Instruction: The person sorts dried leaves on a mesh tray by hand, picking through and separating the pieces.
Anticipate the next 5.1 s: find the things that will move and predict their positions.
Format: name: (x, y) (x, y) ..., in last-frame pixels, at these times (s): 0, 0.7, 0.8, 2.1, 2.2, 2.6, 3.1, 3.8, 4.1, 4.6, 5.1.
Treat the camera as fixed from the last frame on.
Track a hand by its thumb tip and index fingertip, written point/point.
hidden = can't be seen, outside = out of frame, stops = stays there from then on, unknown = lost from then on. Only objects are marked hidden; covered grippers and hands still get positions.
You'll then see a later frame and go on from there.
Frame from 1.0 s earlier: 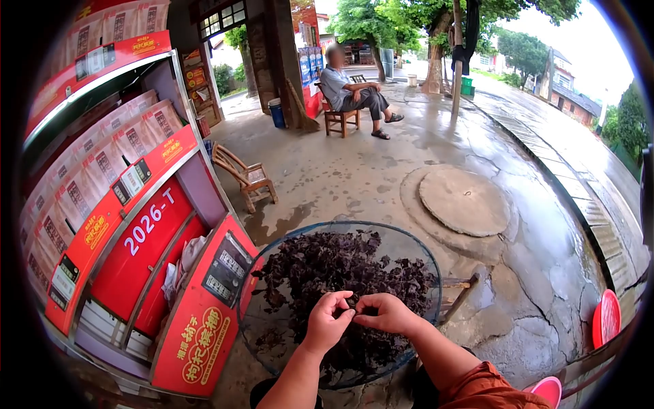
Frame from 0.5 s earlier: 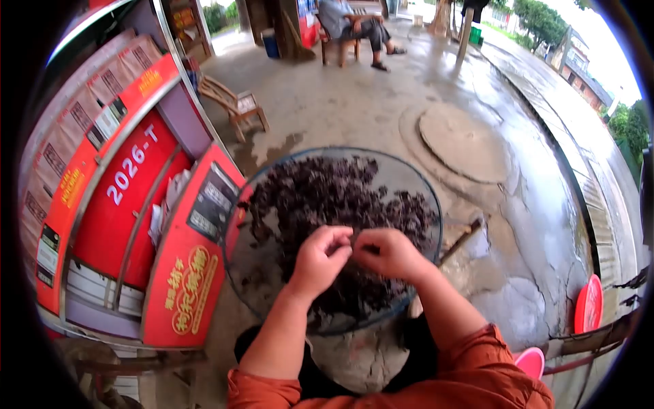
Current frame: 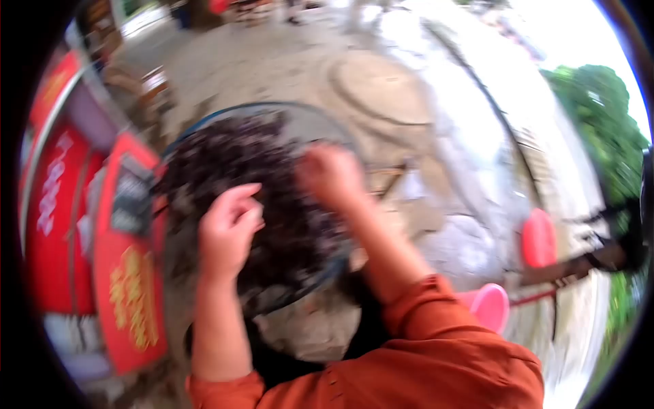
dried purple leaf sprig: hidden (271, 198) (254, 196) (261, 204) (259, 205) (256, 198) (256, 202) (254, 200) (252, 201) (301, 176) hidden
left hand: (257, 211)/(258, 191) (272, 206)/(264, 202) (252, 200)/(245, 202) (261, 206)/(252, 207) (255, 207)/(248, 208) (253, 210)/(247, 194) (251, 216)/(249, 215) (246, 203)/(247, 200) (249, 207)/(247, 208) (236, 208)/(234, 209) (239, 210)/(243, 200)
right hand: (310, 166)/(317, 166) (283, 164)/(256, 174) (268, 188)/(254, 182) (265, 212)/(268, 199) (266, 210)/(267, 201) (273, 196)/(272, 187) (260, 197)/(258, 196) (260, 211)/(262, 202) (258, 204)/(260, 199) (298, 172)/(301, 173) (291, 167)/(287, 159)

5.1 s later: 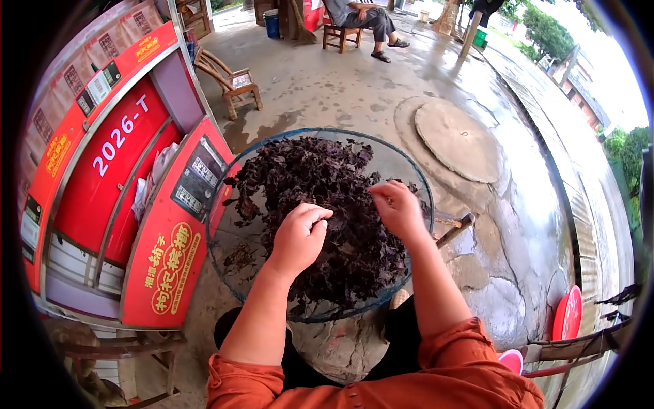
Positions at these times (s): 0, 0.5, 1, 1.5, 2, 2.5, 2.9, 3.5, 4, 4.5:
small dried purple leaf: hidden hidden hidden hidden hidden (356, 182) (375, 164) (362, 188) (334, 204) (329, 202)
left hand: (323, 222)/(329, 215) (319, 213)/(323, 209) (327, 211)/(329, 211) (314, 210)/(319, 209) (291, 204)/(295, 203) (304, 207)/(306, 208) (311, 206)/(315, 205) (311, 207)/(316, 202) (323, 208)/(323, 203) (315, 204)/(321, 197)
right hand: (376, 198)/(374, 190) (381, 183)/(378, 184) (358, 199)/(359, 202) (388, 190)/(387, 188) (367, 183)/(367, 179) (355, 191)/(355, 178) (374, 162)/(375, 160) (365, 184)/(361, 183) (341, 204)/(341, 203) (341, 209)/(342, 194)

